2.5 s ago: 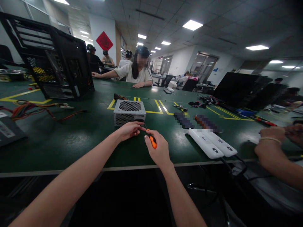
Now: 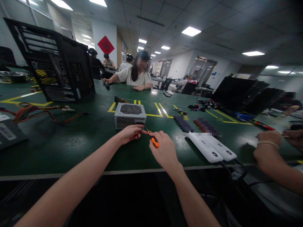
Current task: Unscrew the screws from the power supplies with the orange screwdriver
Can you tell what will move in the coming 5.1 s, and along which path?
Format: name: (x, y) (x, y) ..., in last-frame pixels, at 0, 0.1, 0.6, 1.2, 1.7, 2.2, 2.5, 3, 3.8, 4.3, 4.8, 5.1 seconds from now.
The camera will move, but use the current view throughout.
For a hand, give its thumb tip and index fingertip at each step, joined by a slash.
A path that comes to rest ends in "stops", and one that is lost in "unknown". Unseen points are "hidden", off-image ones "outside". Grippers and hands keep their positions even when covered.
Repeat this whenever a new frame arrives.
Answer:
orange and black screwdriver: (152, 137) (152, 136) (151, 138) (150, 140) (151, 139) (152, 139) (146, 141) (143, 138) (138, 140) (139, 142) stops
right hand: (151, 139)/(150, 135) (150, 137)/(151, 134) (149, 138)/(150, 136) (150, 144)/(148, 138) (150, 140)/(149, 136) (151, 141)/(150, 136) (145, 143)/(144, 138) (143, 140)/(142, 136) (135, 143)/(136, 137) (138, 144)/(136, 139) stops

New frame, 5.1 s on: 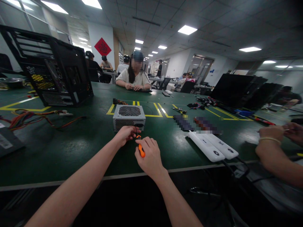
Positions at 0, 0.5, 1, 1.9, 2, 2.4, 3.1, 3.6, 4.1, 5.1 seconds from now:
orange and black screwdriver: (140, 144) (140, 144) (140, 145) (141, 143) (140, 144) (149, 143) stops
left hand: (137, 131)/(139, 128) (136, 131)/(139, 129) (136, 131)/(138, 128) (135, 131)/(138, 128) (135, 130)/(138, 128) (139, 132)/(142, 129) (140, 131)/(142, 128) (141, 131)/(143, 127) (140, 131)/(142, 128) (139, 126)/(143, 118)
right hand: (138, 148)/(136, 142) (139, 148)/(136, 142) (139, 148)/(136, 143) (143, 151)/(135, 146) (142, 150)/(136, 145) (147, 144)/(143, 142) (146, 145)/(144, 141) (145, 146)/(142, 141) (146, 142)/(145, 138) (149, 147)/(145, 140)

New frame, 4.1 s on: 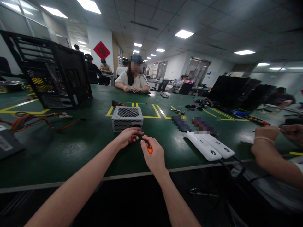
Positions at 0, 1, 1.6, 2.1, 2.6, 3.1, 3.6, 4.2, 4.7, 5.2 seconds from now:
orange and black screwdriver: (147, 142) (147, 144) (147, 144) (146, 143) (148, 144) (148, 144) (149, 142) (142, 143) (140, 144) (137, 146)
left hand: (138, 132)/(141, 129) (138, 127)/(141, 119) (137, 127)/(142, 119) (137, 127)/(141, 119) (134, 128)/(137, 118) stops
right hand: (144, 142)/(144, 138) (148, 147)/(143, 141) (147, 147)/(144, 140) (146, 145)/(145, 139) (147, 145)/(145, 140) (147, 145)/(145, 141) (148, 145)/(147, 140) (141, 145)/(140, 140) (139, 147)/(136, 143) (131, 150)/(133, 147)

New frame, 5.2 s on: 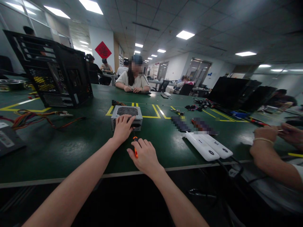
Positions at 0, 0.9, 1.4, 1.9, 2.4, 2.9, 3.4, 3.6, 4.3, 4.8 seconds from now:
orange and black screwdriver: (135, 145) (132, 139) (137, 142) (137, 142) (132, 142) (135, 141) (135, 141) (134, 142) (138, 141) (136, 143)
right hand: (130, 148)/(132, 145) (134, 145)/(131, 142) (137, 145)/(135, 143) (138, 145)/(135, 144) (132, 143)/(131, 141) (134, 142)/(134, 139) (132, 142)/(133, 137) (132, 145)/(130, 140) (140, 150)/(138, 151) (133, 149)/(133, 147)

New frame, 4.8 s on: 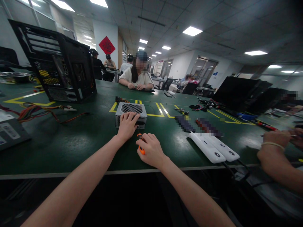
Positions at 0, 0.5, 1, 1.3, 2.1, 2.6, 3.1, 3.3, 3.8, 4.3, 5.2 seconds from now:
left hand: (137, 124)/(140, 115) (137, 124)/(141, 115) (137, 124)/(141, 115) (137, 124)/(140, 115) (137, 124)/(140, 115) (136, 125)/(140, 115) (136, 128)/(138, 128) stops
right hand: (138, 147)/(137, 145) (142, 148)/(141, 148) (138, 145)/(137, 142) (138, 143)/(138, 138) (143, 147)/(140, 144) (141, 144)/(139, 140) (142, 142)/(141, 137) (141, 142)/(140, 137) stops

